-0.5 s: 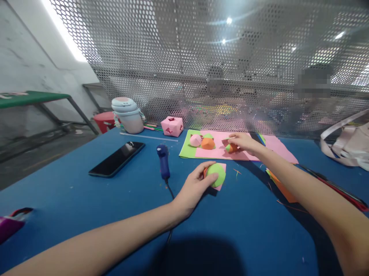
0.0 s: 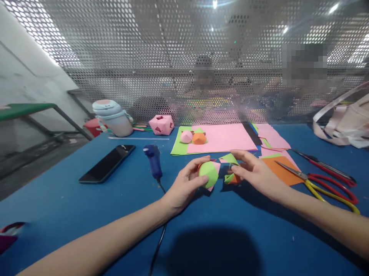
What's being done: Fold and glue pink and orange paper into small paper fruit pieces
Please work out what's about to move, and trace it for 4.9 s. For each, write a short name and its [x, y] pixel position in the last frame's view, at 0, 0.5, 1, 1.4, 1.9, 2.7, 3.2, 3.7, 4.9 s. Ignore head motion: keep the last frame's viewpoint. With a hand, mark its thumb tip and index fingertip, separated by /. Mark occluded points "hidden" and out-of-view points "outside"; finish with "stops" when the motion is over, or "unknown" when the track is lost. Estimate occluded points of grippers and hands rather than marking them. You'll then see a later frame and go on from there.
green, orange and pink paper cone cluster: [231, 169] [232, 171] [232, 169] [226, 180] [225, 183] [234, 183] [228, 184] [227, 181] [230, 177]
left hand: [211, 177]/[211, 160] [216, 183]/[216, 166] [215, 182]/[216, 165] [215, 178]/[214, 164] [216, 179]/[215, 165] [215, 182]/[215, 167] [204, 186]/[216, 168] [215, 189]/[215, 165] [213, 186]/[214, 163]
right hand: [233, 166]/[230, 153] [237, 180]/[232, 159] [237, 182]/[230, 162] [236, 179]/[228, 163] [232, 181]/[227, 166] [237, 172]/[234, 165] [239, 203]/[227, 161] [229, 198]/[225, 162] [230, 194]/[226, 159]

